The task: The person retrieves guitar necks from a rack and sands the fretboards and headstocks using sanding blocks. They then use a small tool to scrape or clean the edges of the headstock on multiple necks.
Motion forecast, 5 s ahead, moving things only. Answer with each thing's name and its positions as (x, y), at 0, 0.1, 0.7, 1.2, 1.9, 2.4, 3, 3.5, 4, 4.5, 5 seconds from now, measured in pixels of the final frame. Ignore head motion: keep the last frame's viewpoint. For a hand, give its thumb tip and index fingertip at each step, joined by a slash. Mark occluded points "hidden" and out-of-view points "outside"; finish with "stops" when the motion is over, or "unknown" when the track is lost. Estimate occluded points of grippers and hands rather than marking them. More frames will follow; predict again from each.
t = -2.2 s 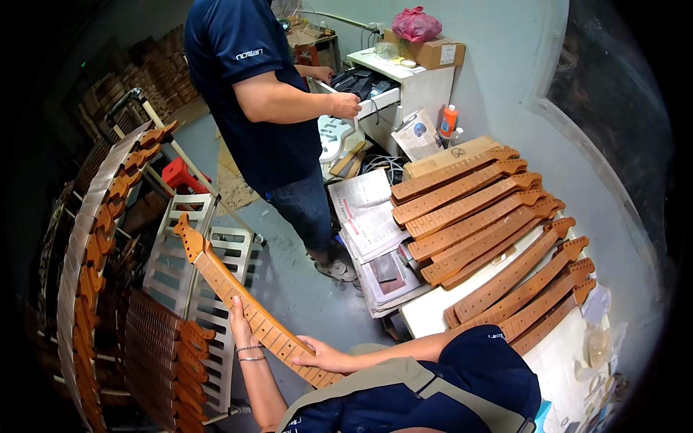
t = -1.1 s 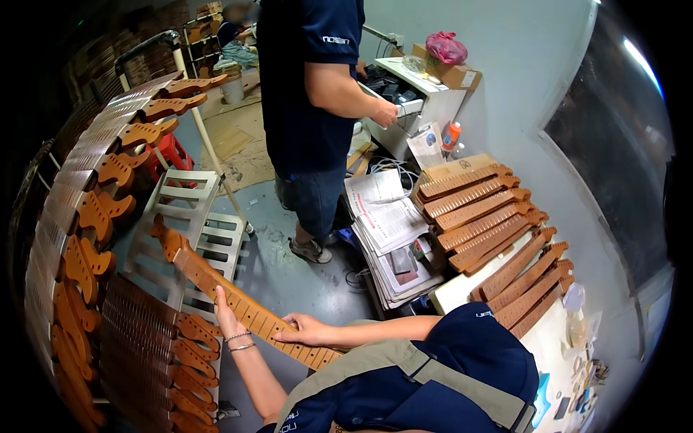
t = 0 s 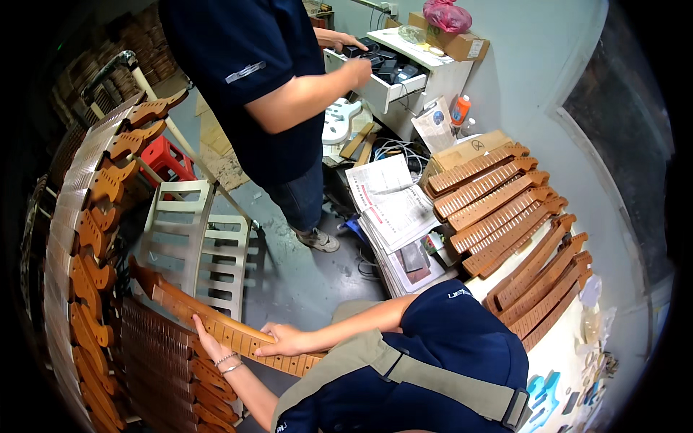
wooden guitar neck: (230, 332) (223, 326) (231, 291) (235, 288) (205, 347) (174, 325) (160, 305) (154, 313) (154, 308) (154, 302) hidden
left hand: (194, 315)/(208, 310) (195, 320)/(207, 312) (205, 307)/(212, 305) (206, 309)/(214, 306) (204, 312)/(202, 319) (315, 420)/(311, 412) (381, 386)/(378, 380) (381, 367)/(378, 362) (357, 393)/(355, 387) (252, 352)/(257, 349) (298, 241)/(302, 245)
right hand: (257, 354)/(263, 335) (256, 352)/(262, 333) (258, 333)/(264, 322) (263, 330)/(266, 321) (256, 331)/(257, 322) (193, 299)/(204, 297) (165, 294)/(170, 289) (161, 302)/(168, 296) (182, 292)/(184, 281) (328, 308)/(330, 300) (341, 252)/(345, 255)

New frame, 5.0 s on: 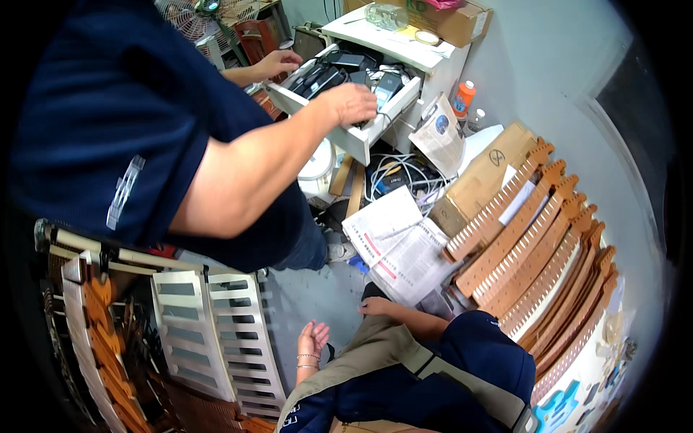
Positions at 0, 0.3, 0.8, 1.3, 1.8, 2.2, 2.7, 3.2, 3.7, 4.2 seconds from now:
left hand: (309, 323)/(315, 321) (311, 307)/(316, 307) (307, 295)/(311, 297) (308, 275)/(313, 280) (342, 97)/(354, 88) (340, 93)/(351, 87) (314, 233)/(322, 236) (314, 279)/(319, 280) (311, 289)/(315, 290) (311, 290)/(315, 291)
right hand: (357, 311)/(362, 308) (364, 254)/(361, 257) (351, 271)/(353, 276) (394, 75)/(388, 70) (329, 68)/(321, 70) (330, 69)/(323, 71) (398, 80)/(395, 73) (425, 150)/(427, 141) (411, 163)/(414, 151) (404, 163)/(407, 151)

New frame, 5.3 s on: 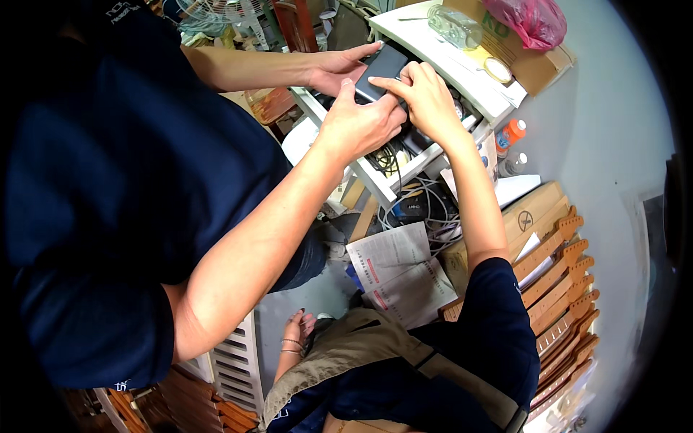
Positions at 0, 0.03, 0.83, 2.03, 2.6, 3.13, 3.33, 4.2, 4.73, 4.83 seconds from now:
left hand: (299, 311)/(303, 309) (299, 312)/(303, 310) (300, 312)/(304, 310) (301, 313)/(305, 311) (307, 301)/(310, 302) (313, 291)/(317, 290) (307, 294)/(313, 292) (335, 328)/(340, 327) (348, 352)/(342, 349) (341, 353)/(334, 349)
right hand: (400, 97)/(380, 82) (398, 96)/(378, 81) (415, 109)/(410, 95) (407, 83)/(382, 70) (406, 249)/(410, 237) (430, 276)/(438, 264) (420, 300)/(431, 288) (352, 407)/(359, 398) (381, 425)/(383, 418) (380, 420)/(380, 414)

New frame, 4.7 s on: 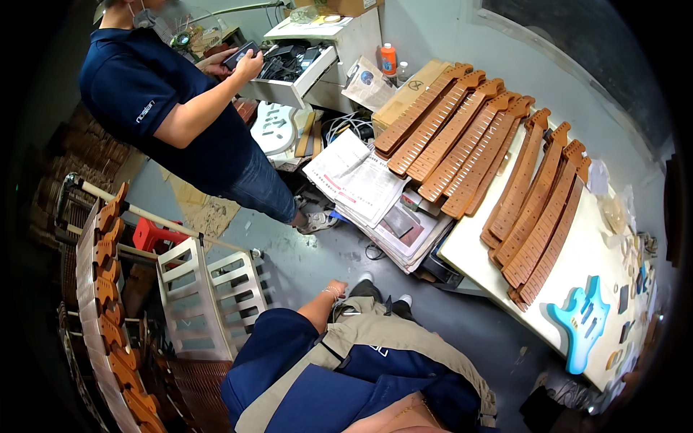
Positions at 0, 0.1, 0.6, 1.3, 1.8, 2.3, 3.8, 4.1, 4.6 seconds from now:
left hand: (349, 282)/(345, 286) (345, 288)/(339, 291) (363, 272)/(360, 271) (345, 277)/(349, 269) (360, 274)/(355, 277) (313, 250)/(314, 253) (428, 278)/(424, 278) (436, 283)/(430, 282) (444, 325)/(439, 324)

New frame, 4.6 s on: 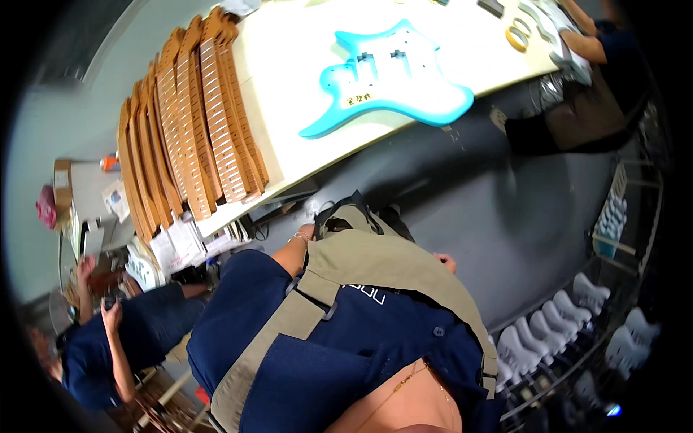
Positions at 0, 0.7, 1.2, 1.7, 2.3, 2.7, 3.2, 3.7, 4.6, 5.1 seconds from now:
blue and white guitar body: (388, 81) (388, 81) (388, 81) (388, 81) (389, 80) (397, 78) (354, 48) (348, 53) (369, 58) (369, 58)
left hand: (320, 223)/(319, 225) (347, 203)/(348, 205) (406, 220)/(402, 220) (397, 217)/(396, 223) (372, 228)/(370, 229) (364, 120)/(369, 116) (353, 75)/(342, 75) (357, 86)/(358, 93) (379, 190)/(379, 185) (413, 311)/(408, 306)
right hand: (434, 254)/(435, 256) (476, 87)/(477, 93) (458, 77)/(445, 101) (460, 72)/(451, 97) (449, 87)/(442, 92) (460, 87)/(450, 89) (420, 50)/(409, 47) (403, 42)/(399, 51) (425, 168)/(413, 173) (410, 234)/(406, 233)

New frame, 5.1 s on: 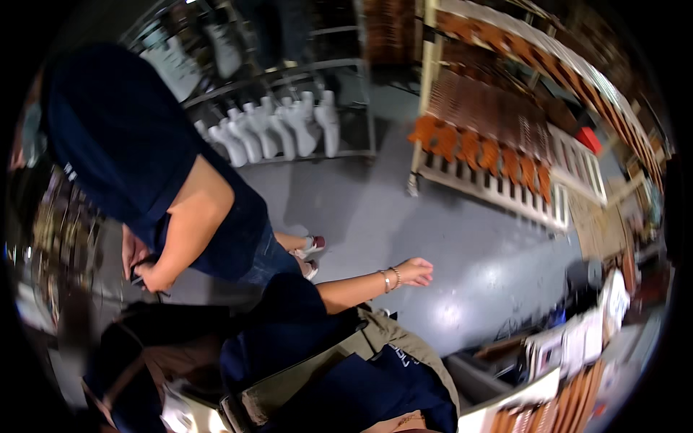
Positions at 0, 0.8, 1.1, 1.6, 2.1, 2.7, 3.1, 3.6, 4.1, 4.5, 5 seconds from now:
left hand: (431, 268)/(431, 267) (169, 173)/(105, 186) (102, 116)/(44, 127) (229, 109)/(201, 98) (255, 125)/(235, 102) (180, 146)/(155, 158) (163, 123)/(143, 136) (136, 162)/(126, 173) (123, 172)/(118, 175) (151, 164)/(140, 167) (151, 165)/(148, 163)
right hand: (409, 344)/(410, 340) (392, 264)/(393, 263) (349, 251)/(349, 247) (333, 226)/(333, 225) (311, 184)/(310, 187) (276, 201)/(278, 204) (251, 168)/(253, 171) (217, 178)/(221, 183) (184, 171)/(188, 174) (154, 159)/(156, 161) (148, 144)/(155, 144)

